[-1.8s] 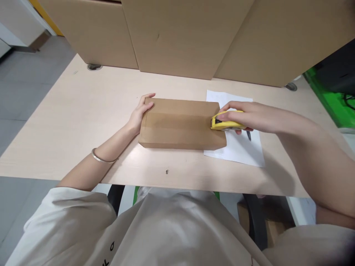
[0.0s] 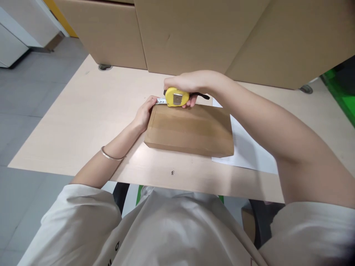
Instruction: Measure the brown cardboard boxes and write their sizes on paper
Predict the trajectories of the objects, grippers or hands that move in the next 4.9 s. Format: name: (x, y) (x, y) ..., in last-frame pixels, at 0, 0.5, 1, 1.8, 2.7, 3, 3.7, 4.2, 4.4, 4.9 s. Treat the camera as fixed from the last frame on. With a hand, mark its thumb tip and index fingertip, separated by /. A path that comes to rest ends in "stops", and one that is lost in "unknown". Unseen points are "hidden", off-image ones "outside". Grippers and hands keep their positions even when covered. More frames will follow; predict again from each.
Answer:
yellow tape measure: (177, 97) (256, 108) (248, 109) (251, 108) (224, 118) stops
black pen: (259, 128) (259, 128) (259, 128) (259, 128) (256, 123) (258, 124) (272, 138) (275, 134) stops
left hand: (157, 94)/(160, 103) (158, 94)/(158, 102) (157, 95)/(158, 102) (153, 88)/(155, 95) (221, 201)/(231, 181) (238, 193)/(240, 166) (251, 192)/(242, 160) (245, 186)/(242, 158) stops
right hand: (163, 91)/(173, 102) (244, 102)/(241, 112) (228, 103)/(232, 113) (233, 103)/(238, 108) (249, 120)/(258, 129) (247, 127)/(260, 135) (227, 139)/(239, 136) (228, 137)/(243, 140) (228, 137)/(245, 140) (232, 137)/(247, 140)

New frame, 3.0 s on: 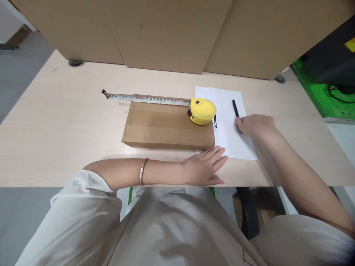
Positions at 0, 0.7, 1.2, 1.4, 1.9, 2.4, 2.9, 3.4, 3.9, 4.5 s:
black pen: (237, 115) (248, 128) (251, 124) (252, 123) (252, 122) (249, 122) (251, 121) (248, 122) (250, 118) (248, 115)
left hand: (223, 184)/(224, 158) (234, 181)/(226, 151) (229, 176)/(226, 149) stops
right hand: (229, 119)/(241, 126) (209, 132)/(221, 129) (211, 130)/(225, 132) (211, 130)/(226, 132) (215, 130)/(229, 131) (210, 130)/(224, 134) (212, 130)/(227, 133) (210, 132)/(223, 134) (211, 131)/(228, 134) (213, 126)/(229, 131)

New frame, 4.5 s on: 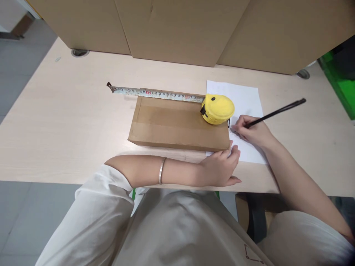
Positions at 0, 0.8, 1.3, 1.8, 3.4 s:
brown cardboard box: (179, 123) (179, 123) (179, 123) (157, 120) (186, 127)
yellow tape measure: (217, 109) (215, 106) (228, 91) (246, 70) (276, 65)
black pen: (271, 115) (259, 119) (250, 121) stops
left hand: (238, 178)/(236, 151) (237, 196)/(237, 183) (129, 103)/(137, 108) (153, 174)/(74, 89) (176, 57)/(192, 44)
right hand: (225, 125)/(242, 132) (200, 120)/(203, 94) unknown

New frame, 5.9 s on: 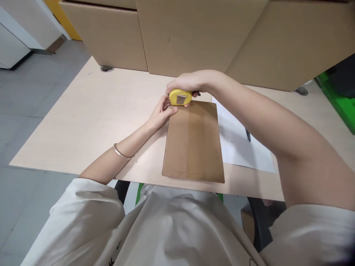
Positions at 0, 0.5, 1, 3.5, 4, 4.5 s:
yellow tape measure: (180, 98) (212, 100) (237, 103) (262, 145) (166, 103) (181, 108)
left hand: (178, 110)/(174, 98) (178, 110)/(171, 103) (178, 109)/(171, 103) (169, 123)/(161, 101) (164, 125)/(164, 107) (165, 127)/(165, 107)
right hand: (166, 96)/(173, 101) (195, 98)/(203, 104) (221, 98)/(222, 108) (239, 128)/(237, 136) (149, 98)/(158, 106) (163, 106)/(172, 112)

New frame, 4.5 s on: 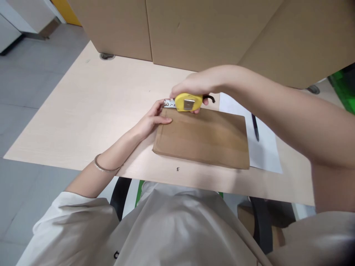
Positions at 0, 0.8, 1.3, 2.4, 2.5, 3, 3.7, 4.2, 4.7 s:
yellow tape measure: (188, 103) (213, 103) (271, 122) (224, 112) (219, 111) (194, 111) (201, 115) stops
black pen: (255, 126) (255, 126) (255, 126) (255, 126) (255, 126) (255, 126) (255, 121) (287, 135) (290, 142)
left hand: (171, 122)/(170, 101) (166, 99)/(167, 106) (167, 97)/(166, 105) (168, 96)/(166, 105) (168, 96)/(166, 105) (158, 87)/(168, 103) (172, 113)/(169, 101) stops
right hand: (170, 99)/(178, 107) (192, 98)/(202, 109) (254, 111)/(258, 128) unknown

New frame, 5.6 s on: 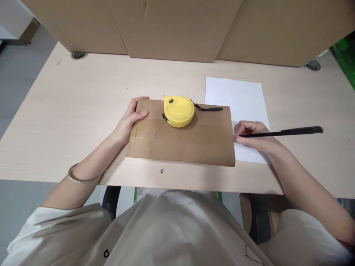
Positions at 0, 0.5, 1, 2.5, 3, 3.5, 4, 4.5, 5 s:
brown cardboard box: (181, 133) (181, 133) (181, 132) (182, 133) (182, 131) (156, 103) (191, 117) (189, 121) (189, 121)
yellow tape measure: (179, 111) (179, 111) (179, 111) (183, 110) (215, 76) (277, 10) (228, 44) (204, 18) (205, 34)
black pen: (280, 133) (280, 134) (281, 133) (267, 127) stops
left hand: (150, 112)/(147, 100) (150, 112)/(147, 100) (149, 112)/(147, 100) (148, 108)/(147, 100) (140, 104)/(144, 105) (104, 143)/(82, 64) (185, 186)/(183, 163) (171, 74)/(154, 50) (186, 65)/(177, 42)
right hand: (231, 139)/(242, 138) (228, 140)/(241, 140) (228, 140)/(242, 141) (176, 122)/(183, 103) unknown

